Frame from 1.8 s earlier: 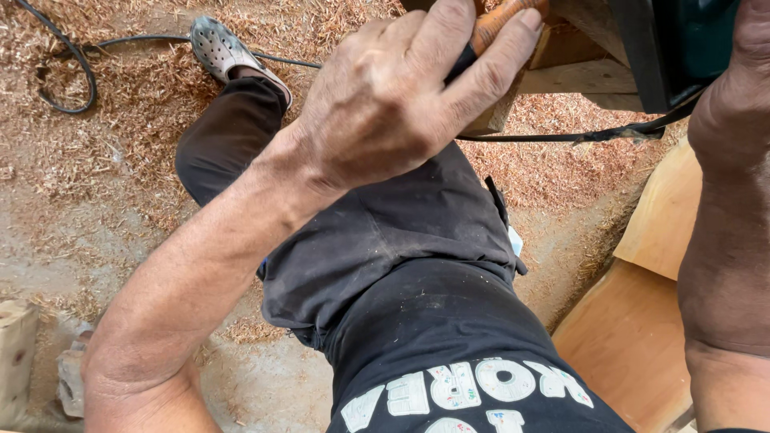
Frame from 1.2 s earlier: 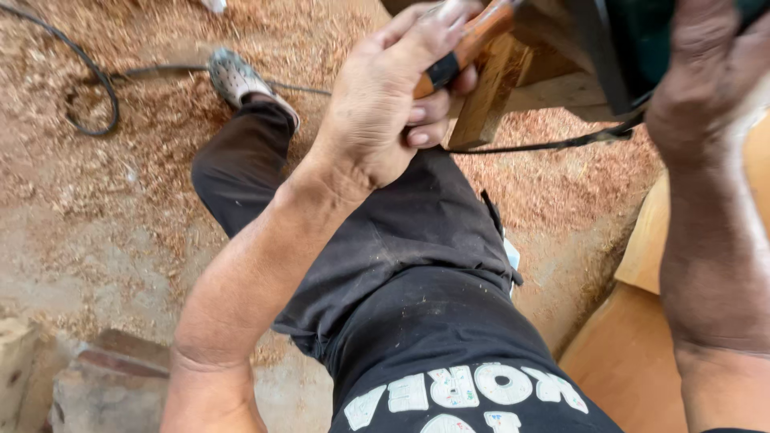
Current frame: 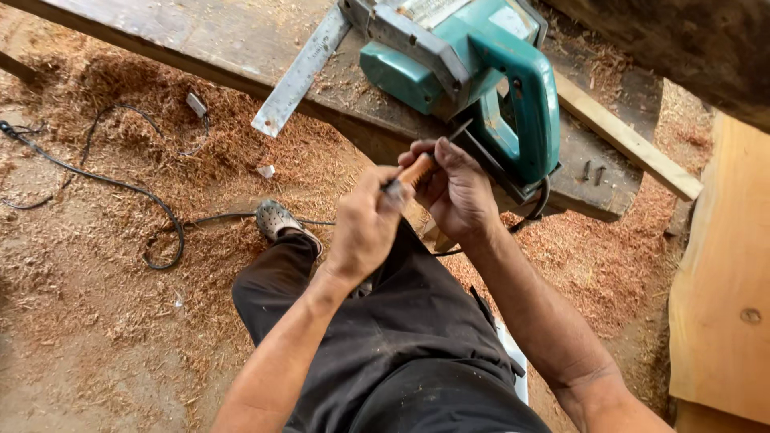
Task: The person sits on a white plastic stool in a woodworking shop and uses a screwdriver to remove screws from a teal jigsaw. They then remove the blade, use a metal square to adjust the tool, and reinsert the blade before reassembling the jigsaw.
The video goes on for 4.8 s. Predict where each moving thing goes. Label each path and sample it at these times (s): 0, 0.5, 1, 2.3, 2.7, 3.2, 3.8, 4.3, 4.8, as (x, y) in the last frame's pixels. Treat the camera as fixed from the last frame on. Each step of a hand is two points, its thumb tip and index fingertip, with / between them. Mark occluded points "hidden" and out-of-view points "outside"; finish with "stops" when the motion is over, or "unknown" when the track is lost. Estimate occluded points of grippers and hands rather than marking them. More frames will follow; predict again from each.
orange and black screwdriver: (421, 168) (420, 166) (420, 168) (418, 168) (420, 169) (421, 168) (422, 170) (421, 169) (406, 171)
left hand: (405, 187)/(397, 173) (406, 194)/(396, 169) (408, 208)/(388, 179) (404, 204)/(384, 178) (404, 198)/(389, 176) (409, 193)/(391, 164) (411, 202)/(390, 172) (412, 202)/(388, 169) (384, 189)/(383, 176)
right hand: (446, 141)/(422, 148) (447, 140)/(430, 144) (449, 139)/(442, 149) (449, 138)/(437, 147) (453, 139)/(439, 148) (450, 144)/(439, 146) (452, 140)/(440, 146) (454, 136)/(443, 146) (467, 148)/(470, 140)

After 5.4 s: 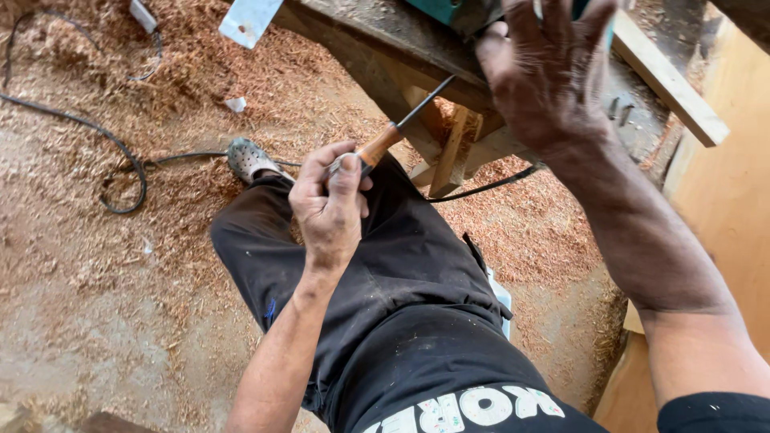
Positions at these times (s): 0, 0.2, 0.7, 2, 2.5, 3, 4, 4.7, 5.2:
orange and black screwdriver: (384, 141) (371, 152) (363, 170) (338, 139) hidden hidden hidden hidden hidden
teal power tool: (493, 10) (493, 10) (493, 10) (493, 10) (493, 10) (493, 10) (504, 14) (493, 61) (493, 61)
metal try square: (253, 14) (253, 14) (253, 14) (253, 14) (253, 14) outside hidden (266, 345) (407, 276)
left hand: (350, 160)/(353, 149) (334, 171)/(340, 160) (323, 191)/(332, 181) (298, 177)/(315, 159) unknown
right hand: (521, 42)/outside (511, 47)/outside (481, 53)/(471, 3) (642, 151)/(648, 140) (639, 126)/(647, 113) (585, 65)/(608, 20) (485, 26)/outside (413, 209)/(413, 149) (418, 195)/(441, 158)

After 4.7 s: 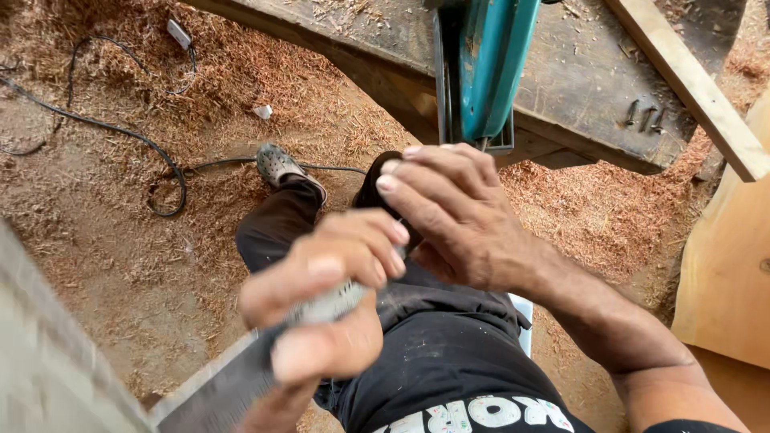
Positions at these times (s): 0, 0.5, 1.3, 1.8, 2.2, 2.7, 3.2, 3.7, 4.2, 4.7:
metal try square: (247, 367) (400, 295) (448, 299) (468, 294) (474, 298) (461, 312) (446, 317) (448, 314) (452, 305) (456, 297)
left hand: (286, 368)/(341, 260) (420, 295)/(403, 277) (464, 289)/(445, 266) (467, 282)/(456, 266) (468, 276)/(456, 263) (454, 268)/(440, 255) (455, 273)/(443, 265) (464, 265)/(452, 261) (462, 262)/(457, 261) (461, 258)/(452, 254)
right hand: (409, 226)/(403, 169) (417, 210)/(432, 178) (441, 203)/(476, 156) (442, 208)/(478, 157) (454, 207)/(457, 182) (440, 200)/(449, 171) (440, 226)/(437, 198) (458, 212)/(448, 195) (455, 209)/(455, 196) (456, 199)/(449, 183)

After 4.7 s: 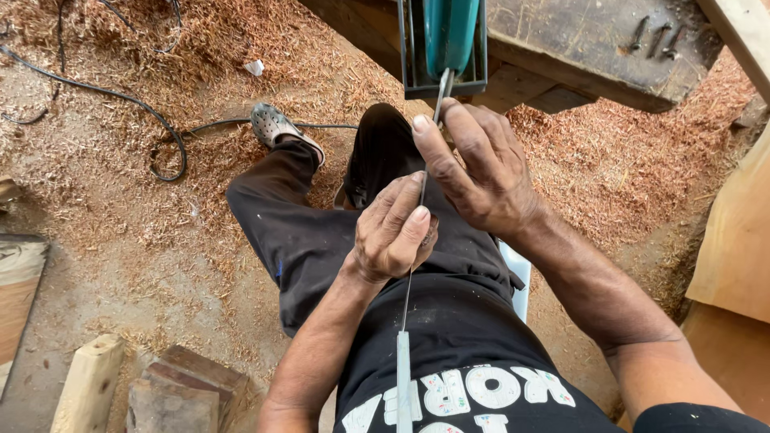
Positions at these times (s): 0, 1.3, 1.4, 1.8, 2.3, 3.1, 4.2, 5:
teal power tool: (446, 36) (446, 36) (446, 36) (446, 36) (446, 36) (446, 36) outside outside
metal try square: (414, 253) (365, 258) (373, 270) (381, 202) (357, 205) (383, 196) (384, 205) (387, 179)
left hand: (436, 211)/(420, 207) (403, 211)/(394, 197) (408, 218)/(395, 207) (424, 137)/(400, 115) (400, 145)/(377, 121) (422, 132)/(401, 109) (421, 140)/(400, 116) (411, 96)/(399, 81)
right hand: (432, 146)/(415, 124) (390, 137)/(382, 103) (393, 132)/(377, 103) (409, 34)/outside (388, 60)/outside (429, 25)/outside (424, 8)/outside (420, 8)/outside

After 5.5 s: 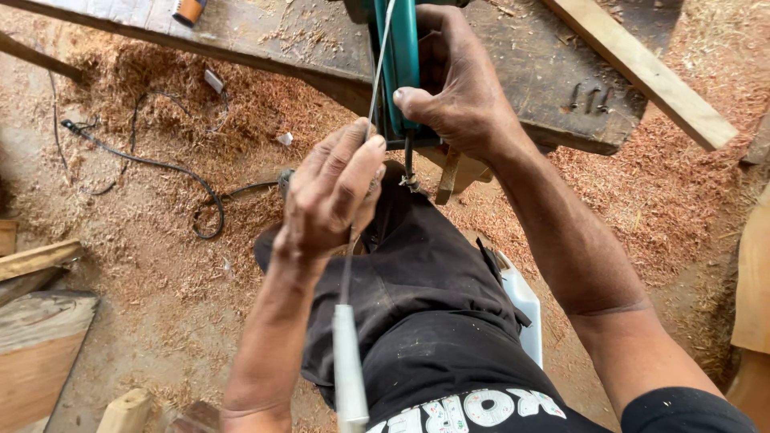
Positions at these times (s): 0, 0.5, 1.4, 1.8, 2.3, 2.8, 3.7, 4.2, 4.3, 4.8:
teal power tool: (399, 51) (396, 32) (398, 35) (399, 36) (411, 36) (395, 42) (402, 42) (398, 29) (408, 18) (399, 27)
metal try square: (356, 223) (338, 213) (216, 85) (271, 89) (360, 83) (229, 42) (317, 197) (285, 144) (355, 107) (329, 209)
left hand: (382, 155)/(376, 142) (367, 124)/(361, 93) outside (348, 6)/outside (405, 9)/outside outside (384, 71)/(374, 35) (338, 89)/(355, 34) (361, 83)/(374, 11) (366, 132)/(364, 92)
right hand: (399, 93)/(404, 16) (398, 94)/(408, 18) (392, 94)/(404, 19) (393, 92)/(403, 19) (395, 93)/(409, 18) (395, 95)/(402, 23) (382, 100)/(405, 16) (391, 92)/(403, 17) (391, 91)/(401, 21) (380, 87)/(400, 16)

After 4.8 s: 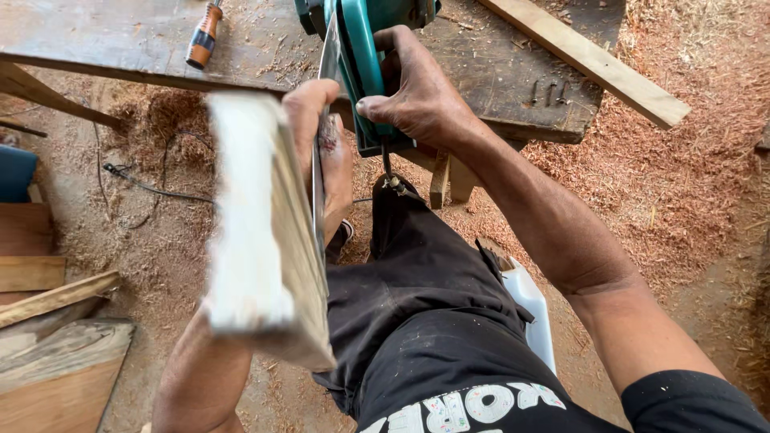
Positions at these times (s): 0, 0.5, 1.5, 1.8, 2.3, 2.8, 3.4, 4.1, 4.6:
teal power tool: (363, 51) (375, 62) (370, 49) (363, 34) (353, 22) (336, 18) stops
metal try square: (313, 210) (254, 265) (319, 284) (317, 260) (366, 224) (394, 220) (368, 219) (390, 228) (406, 213)
left hand: (341, 140)/(334, 106) (268, 161)/(251, 141) (346, 219)/(305, 198) (341, 180)/(305, 156) (382, 162)/(352, 126) (391, 151)/(375, 121) (372, 158)/(364, 124) (389, 146)/(375, 119) (386, 131)/(374, 109)
right hand: (360, 104)/(372, 42) (370, 106)/(375, 39) (378, 100)/(390, 38) (387, 100)/(403, 46) (381, 104)/(389, 37) (372, 104)/(376, 33) (370, 101)/(377, 43) (372, 100)/(378, 38) (372, 92)/(381, 39)

